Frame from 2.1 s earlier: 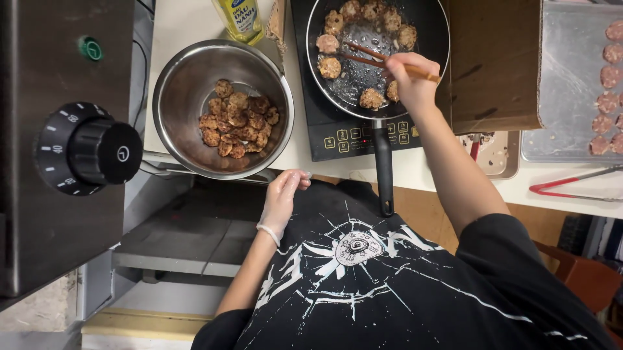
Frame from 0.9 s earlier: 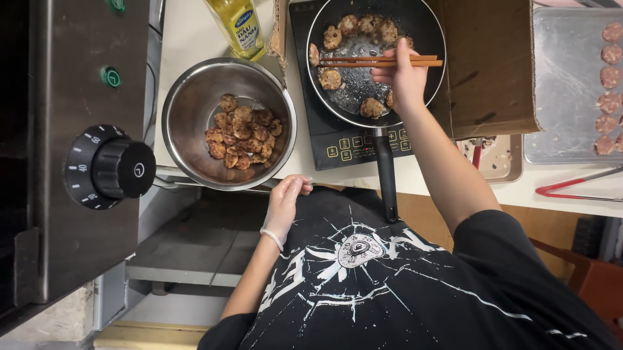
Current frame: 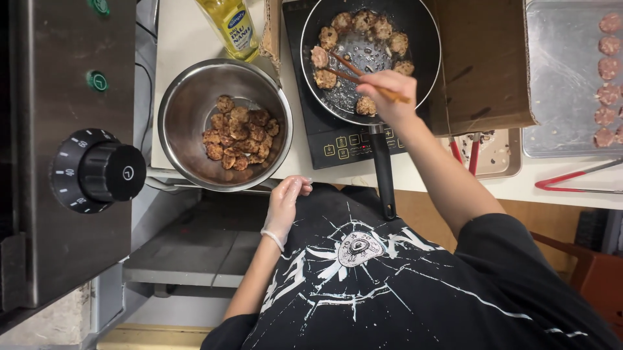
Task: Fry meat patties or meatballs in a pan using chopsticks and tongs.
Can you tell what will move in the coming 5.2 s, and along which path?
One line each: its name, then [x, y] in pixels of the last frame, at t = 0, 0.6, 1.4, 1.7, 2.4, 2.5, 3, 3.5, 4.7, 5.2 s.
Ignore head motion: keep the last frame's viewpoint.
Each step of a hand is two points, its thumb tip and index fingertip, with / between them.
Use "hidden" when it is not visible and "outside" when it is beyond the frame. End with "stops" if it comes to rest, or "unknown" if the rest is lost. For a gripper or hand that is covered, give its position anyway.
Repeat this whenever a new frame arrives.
pair of wooden chopsticks: [366, 80] [363, 67] [372, 84] [453, 109] [590, 196] [590, 194] [609, 197] [613, 198] outside outside
raw pink meat patty: hidden hidden hidden hidden hidden outside outside outside [601, 124] hidden
left hand: [298, 179]/[309, 183] [297, 180]/[307, 183] [300, 181]/[310, 185] [324, 180]/[333, 184] [588, 198]/[588, 194] [622, 175]/[618, 168] [622, 147]/[622, 138] [608, 146]/[610, 142] [578, 138]/[590, 128] [582, 138]/[595, 119]
right hand: [356, 88]/[361, 80] [362, 73]/[366, 70] [376, 79]/[374, 82] [481, 107]/[461, 109] outside/[608, 208] outside/[609, 206] outside/[618, 201] outside/[622, 204] outside outside

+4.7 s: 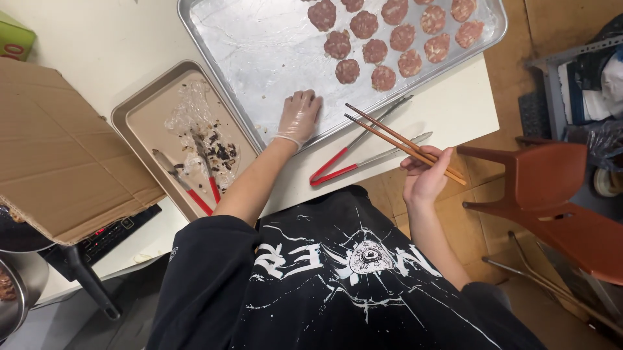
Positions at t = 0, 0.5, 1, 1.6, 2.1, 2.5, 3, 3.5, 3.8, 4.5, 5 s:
pair of wooden chopsticks: [406, 145] [405, 142] [411, 139] [402, 134] [402, 134] [402, 131] [402, 133] [404, 133] [375, 119] [278, 77] [271, 152]
raw pink meat patty: [304, 105] hidden hidden hidden hidden [291, 107] [290, 108] [269, 112] [263, 134] [103, 260] [51, 210]
left hand: [316, 114]/[320, 100] [327, 108]/[324, 85] [318, 110]/[321, 91] [319, 130]/[319, 98] [305, 119]/[314, 104] [304, 119]/[299, 99] [299, 117]/[303, 104] [247, 107]/[267, 97] [247, 136]/[257, 123] [30, 311]/[48, 283] outside
right hand: [452, 153]/[426, 150] [452, 149]/[426, 147] [459, 147]/[432, 144] [451, 139]/[424, 139] [450, 140]/[424, 139] [451, 135]/[423, 135] [450, 137]/[424, 137] [453, 136]/[426, 136] [424, 115]/[397, 119] [329, 63]/[301, 74] [309, 178]/[298, 172]

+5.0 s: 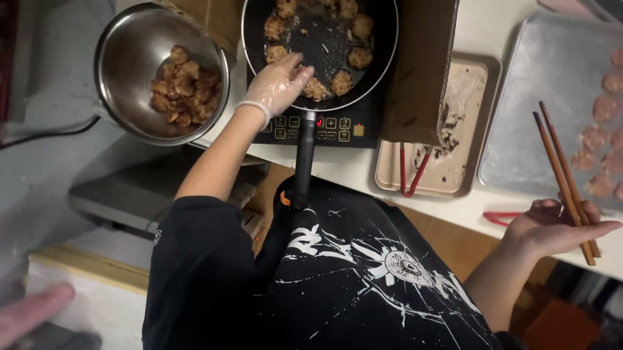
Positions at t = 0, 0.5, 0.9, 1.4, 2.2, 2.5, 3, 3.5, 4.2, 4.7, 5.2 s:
pair of wooden chopsticks: [567, 183] [568, 272] [351, 95] [332, 87] [330, 119] [372, 127] [355, 112] [368, 156] [350, 141] [366, 157] [356, 153]
raw pink meat patty: [296, 74] [285, 84] stops
left hand: [311, 69]/[298, 54] [228, 149]/[232, 138] [245, 175]/[255, 170] [214, 143]/[228, 140] [222, 136]/[237, 135] [221, 137]/[235, 135] [165, 126]/[197, 121] [204, 154]/[214, 175] [223, 206]/[243, 207] [265, 135]/[278, 147] [254, 120]/[267, 135]
right hand: [616, 230]/[582, 215] outside/[577, 265] [355, 84]/[348, 90] [340, 77]/[330, 84] [339, 113]/[332, 120] [394, 129]/[380, 128] [381, 115]/[369, 116] [391, 177]/[389, 161] [375, 141]/[361, 137] [409, 175]/[382, 162] [401, 180]/[374, 166]

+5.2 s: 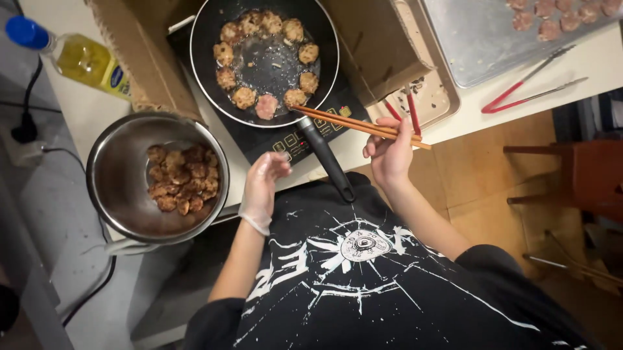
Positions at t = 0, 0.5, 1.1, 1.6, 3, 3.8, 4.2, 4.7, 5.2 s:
pair of wooden chopsticks: [362, 126] [360, 107] [356, 113] [325, 88] [310, 34] [306, 33] [303, 69] [337, 61] [350, 83]
browned meat patty: [293, 30] [293, 30] [293, 30] [293, 30] [286, 34] [266, 52] [269, 31] stops
left hand: [266, 155]/[284, 160] [273, 164]/[288, 164] [292, 173]/[306, 180] [268, 177]/[282, 184] [240, 189]/[253, 201] [242, 186]/[256, 198] [238, 188]/[251, 199] [241, 187]/[254, 196] [343, 161]/[351, 172]
right hand: [414, 121]/[385, 125] [399, 93]/[373, 103] [374, 102]/[362, 111] [333, 80]/[329, 83] [309, 24]/[307, 25] [302, 23]/[301, 28] [301, 63]/[301, 65] [340, 54]/[338, 56] [358, 86]/[354, 85]

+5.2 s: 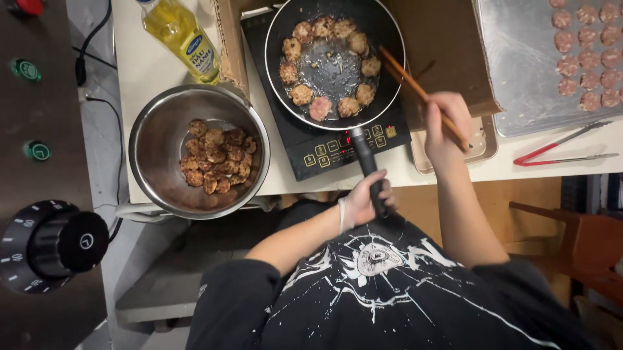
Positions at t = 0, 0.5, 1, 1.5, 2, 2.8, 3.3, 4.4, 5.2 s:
pair of wooden chopsticks: [424, 98] [464, 141] [476, 159] [450, 144] [443, 128] [455, 112] [456, 120] [462, 130] [453, 132]
black frying pan: [335, 61] [340, 62] [341, 66] [340, 67] [355, 52] [351, 53] [343, 57] stops
left hand: [381, 173]/[387, 186] [353, 182]/[354, 192] [350, 181]/[353, 192] [353, 176]/[360, 189] [364, 162]/[378, 173] [373, 166]/[382, 175] [364, 170]/[372, 180] [361, 171]/[368, 180] [364, 172]/[374, 181]
right hand: [432, 103]/[428, 101] [486, 155]/[478, 148] [499, 168]/[486, 163] [466, 150]/[456, 146] [462, 131]/[450, 130] [479, 117]/[465, 116] [479, 125]/[467, 124] [487, 137]/[474, 134] [476, 136]/[463, 134]

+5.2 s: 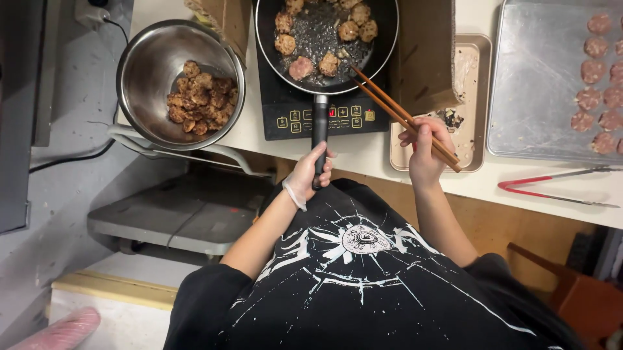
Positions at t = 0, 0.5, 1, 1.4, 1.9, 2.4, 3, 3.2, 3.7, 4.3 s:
pair of wooden chopsticks: [407, 119] [383, 85] [367, 82] [373, 80] [484, 106] [376, 88] [374, 82] [377, 84] [371, 80] [366, 82]
left hand: [321, 144]/[331, 156] [279, 157]/[291, 165] [278, 155]/[288, 163] [274, 151]/[284, 160] [277, 152]/[286, 161] [278, 153]/[288, 162] [273, 150]/[283, 158] stops
right hand: [427, 127]/[417, 123] [385, 81]/[385, 85] [372, 83]/[370, 86] [391, 76]/[381, 84] [530, 131]/[505, 125] [378, 86]/[376, 89] [389, 78]/[379, 88] [394, 78]/[383, 88] [381, 77]/[374, 85] [376, 80]/[371, 89]

